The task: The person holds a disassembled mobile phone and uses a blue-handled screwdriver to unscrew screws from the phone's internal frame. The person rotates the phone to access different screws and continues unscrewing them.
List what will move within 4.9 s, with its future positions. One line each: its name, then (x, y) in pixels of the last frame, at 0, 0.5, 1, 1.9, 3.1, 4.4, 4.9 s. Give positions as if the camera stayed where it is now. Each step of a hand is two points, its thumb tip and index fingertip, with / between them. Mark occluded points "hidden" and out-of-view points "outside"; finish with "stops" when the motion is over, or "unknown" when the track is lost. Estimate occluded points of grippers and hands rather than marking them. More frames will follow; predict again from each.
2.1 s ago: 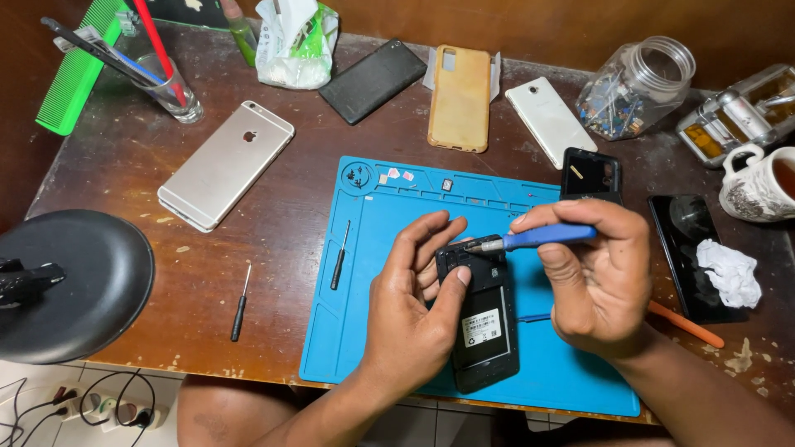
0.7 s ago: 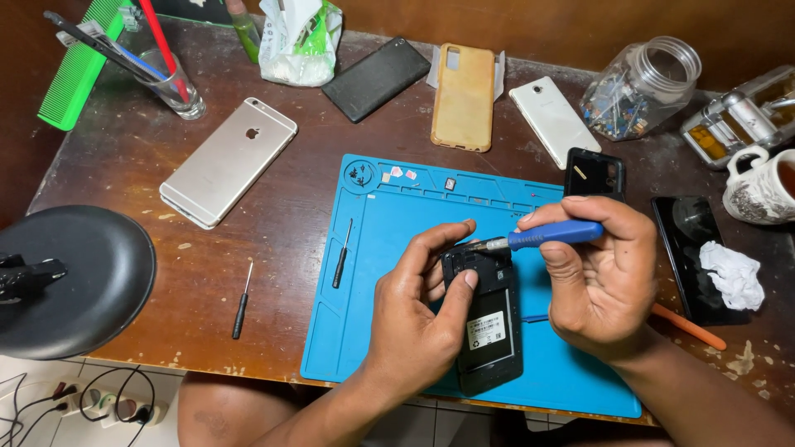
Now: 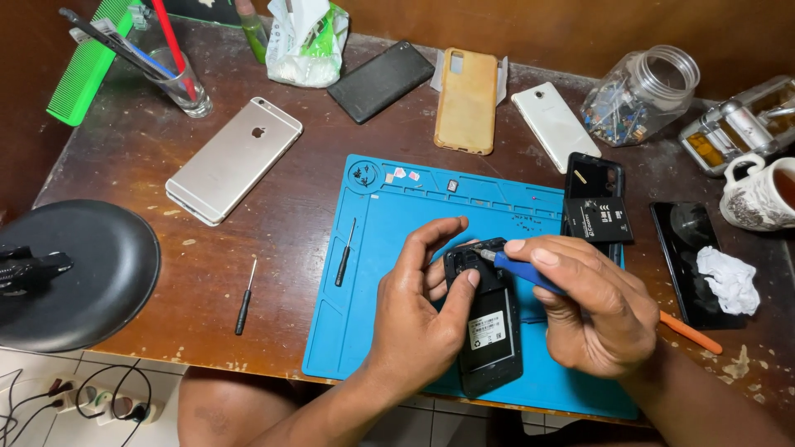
blue-handled screwdriver: (527, 271) (525, 268) (519, 271) (524, 270) (525, 270) (510, 278) (506, 280)
left hand: (474, 275)/(460, 228) (474, 276)/(458, 230) (475, 277)/(456, 241) (477, 278)/(462, 245) (481, 281)/(468, 247) (479, 283)/(465, 255) (475, 286)/(442, 284)
right hand: (541, 287)/(540, 258) (539, 285)/(559, 264) (525, 299)/(537, 275) (536, 286)/(558, 264) (540, 307)/(543, 264) (526, 286)/(525, 277) (520, 293)/(520, 283)

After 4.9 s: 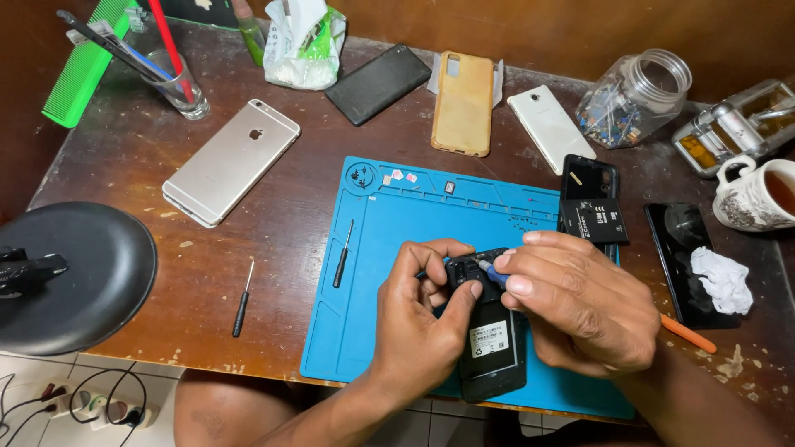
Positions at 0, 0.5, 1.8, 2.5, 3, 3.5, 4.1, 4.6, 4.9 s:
disassembled black phone: (488, 325) (488, 326) (479, 314) (481, 317) (481, 318) (482, 320) (465, 308) stops
blue-handled screwdriver: (504, 279) (504, 278) (531, 254) (522, 258) (526, 267) (525, 268) (563, 193) (540, 203) (536, 205)
left hand: (473, 286)/(441, 284) (473, 283)/(439, 288) (463, 272)/(467, 244) (468, 275)/(469, 246) (470, 277)/(472, 247) (470, 280)/(472, 251) (447, 269)/(431, 225) (455, 275)/(441, 231) (460, 277)/(447, 236)
right hand: (518, 292)/(518, 282) (525, 298)/(514, 287) (536, 269)/(550, 247) (520, 277)/(539, 252) (544, 271)/(547, 259) (538, 273)/(547, 263) (570, 193)/(574, 163) (543, 205)/(538, 179) (535, 207)/(530, 182)

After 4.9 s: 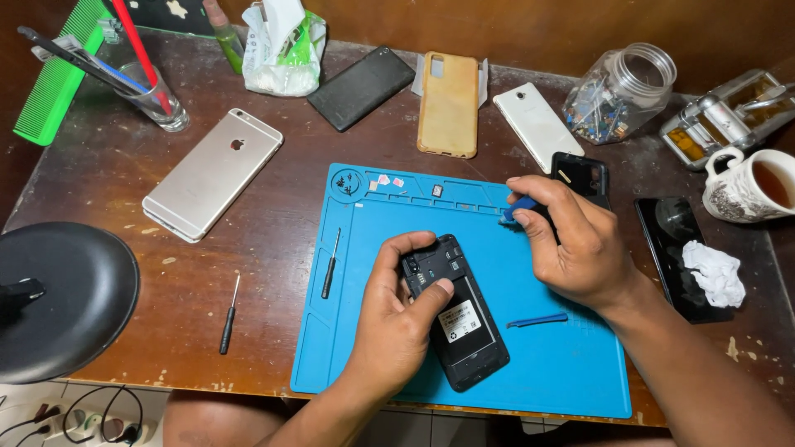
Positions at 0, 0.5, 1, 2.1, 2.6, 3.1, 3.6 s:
blue-handled screwdriver: (522, 207) (532, 213) (516, 229) (520, 245) (521, 252) (514, 268) (530, 250)
left hand: (448, 283)/(434, 241) (449, 285)/(444, 249) (461, 283)/(464, 265) (458, 279)/(458, 275) (459, 280)/(460, 280) (458, 283)/(460, 283) (442, 281)/(408, 215)
right hand: (521, 209)/(514, 184) (547, 211)/(550, 178) (539, 221)/(533, 190) (541, 245)/(547, 212) (541, 253)/(549, 219) (537, 274)/(532, 252) (553, 256)/(571, 221)

